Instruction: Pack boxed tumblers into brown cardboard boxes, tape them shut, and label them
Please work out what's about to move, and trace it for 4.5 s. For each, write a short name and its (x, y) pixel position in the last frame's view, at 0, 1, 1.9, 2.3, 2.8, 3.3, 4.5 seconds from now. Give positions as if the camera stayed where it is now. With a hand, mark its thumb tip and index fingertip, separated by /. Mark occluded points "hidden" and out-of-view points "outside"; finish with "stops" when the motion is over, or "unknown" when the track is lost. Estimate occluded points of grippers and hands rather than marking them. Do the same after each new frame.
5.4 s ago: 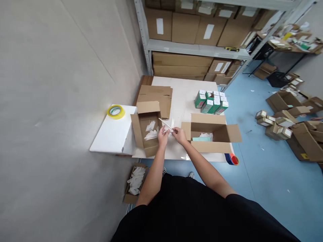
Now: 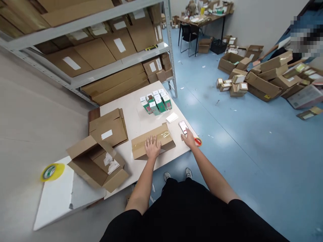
orange and blue tape dispenser: (197, 142) hidden (160, 136) (160, 135) (159, 135) (149, 137) (139, 142)
left hand: (160, 143)/(156, 136) (160, 144)/(156, 136) (155, 142)/(154, 137) (155, 128)/(157, 128) (156, 128)/(156, 128) (144, 131)/(145, 131) (134, 141)/(135, 141)

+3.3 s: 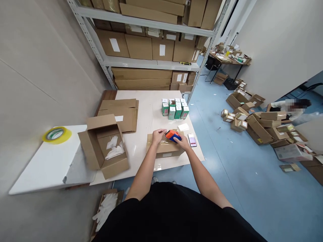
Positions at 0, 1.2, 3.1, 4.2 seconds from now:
orange and blue tape dispenser: (173, 136) (163, 137) (162, 141) (170, 137)
left hand: (167, 130)/(167, 130) (153, 134)/(153, 135) (146, 148)/(145, 146) (156, 148)/(150, 137)
right hand: (174, 137)/(174, 134) (166, 137)/(170, 138) (165, 140)/(170, 141) (168, 137)/(174, 137)

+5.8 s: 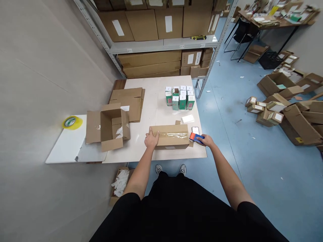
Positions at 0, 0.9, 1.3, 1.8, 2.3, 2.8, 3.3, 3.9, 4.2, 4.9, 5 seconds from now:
brown cardboard shipping box: (170, 136) (140, 137) (143, 138) (168, 139) (166, 138) (151, 136) (143, 138) (165, 139) (168, 139) (159, 137) (156, 137)
orange and blue tape dispenser: (197, 138) (137, 130) (135, 131) (178, 137) (194, 139) (160, 135) (136, 133) (156, 138) (184, 136) (186, 140) (178, 140)
left hand: (158, 132)/(149, 129) (127, 126)/(131, 126) (133, 129)/(135, 128) (159, 130)/(158, 128) (155, 129)/(155, 128) (133, 127)/(132, 126) (133, 129)/(131, 125) (151, 135)/(151, 133) (153, 135)/(152, 133) (141, 134)/(143, 135) (137, 134)/(138, 136)
right hand: (197, 138)/(201, 140) (137, 128)/(148, 129) (133, 130)/(145, 128) (177, 136)/(187, 137) (193, 139)/(200, 142) (159, 133)/(167, 136) (136, 133)/(147, 132) (154, 137)/(162, 133) (182, 136)/(190, 135) (184, 138)/(192, 142) (177, 137)/(185, 141)

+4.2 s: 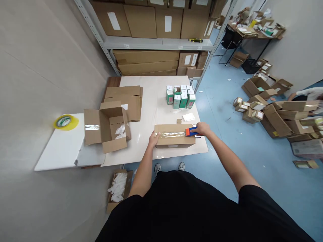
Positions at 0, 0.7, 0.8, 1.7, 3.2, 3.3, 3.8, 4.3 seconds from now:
brown cardboard shipping box: (174, 136) (166, 134) (162, 134) (155, 134) (163, 132) stops
orange and blue tape dispenser: (192, 132) (194, 135) (187, 135) (152, 128) (189, 142) stops
left hand: (159, 132)/(157, 131) (147, 132)/(148, 133) (142, 132)/(142, 135) (143, 128)/(141, 127) (153, 128)/(151, 129) (153, 128)/(151, 129) (155, 128)/(152, 129) (152, 130)/(148, 125)
right hand: (190, 132)/(197, 131) (192, 134)/(199, 137) (186, 133)/(193, 136) (149, 129)/(157, 124) (189, 146)/(189, 144) (189, 142)/(188, 141) (180, 130)/(180, 131) (179, 125)/(179, 130)

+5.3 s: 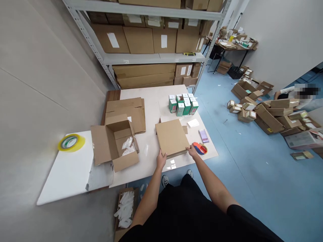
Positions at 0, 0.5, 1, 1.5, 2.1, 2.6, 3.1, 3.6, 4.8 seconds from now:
white label sheet: hidden hidden hidden hidden (193, 120) (190, 123) (190, 120) (181, 115) (148, 134)
stack of white labels: (193, 123) (193, 123) (193, 123) (193, 123) (193, 123) (191, 123) (194, 118) (197, 117) (190, 126)
left hand: (168, 152)/(162, 146) (172, 151)/(165, 146) (165, 150)/(159, 143) (170, 136)/(166, 128) (190, 123)/(187, 120) (189, 123)/(187, 123) (185, 118)/(187, 119) (178, 114)/(177, 117) (152, 139)/(151, 138)
right hand: (187, 147)/(186, 147) (191, 143)/(192, 145) (184, 145)/(186, 146) (187, 132)/(188, 126) (197, 124)/(196, 120) (195, 128)/(191, 124) (195, 120)/(193, 118) (199, 114)/(198, 116) (161, 139)/(161, 138)

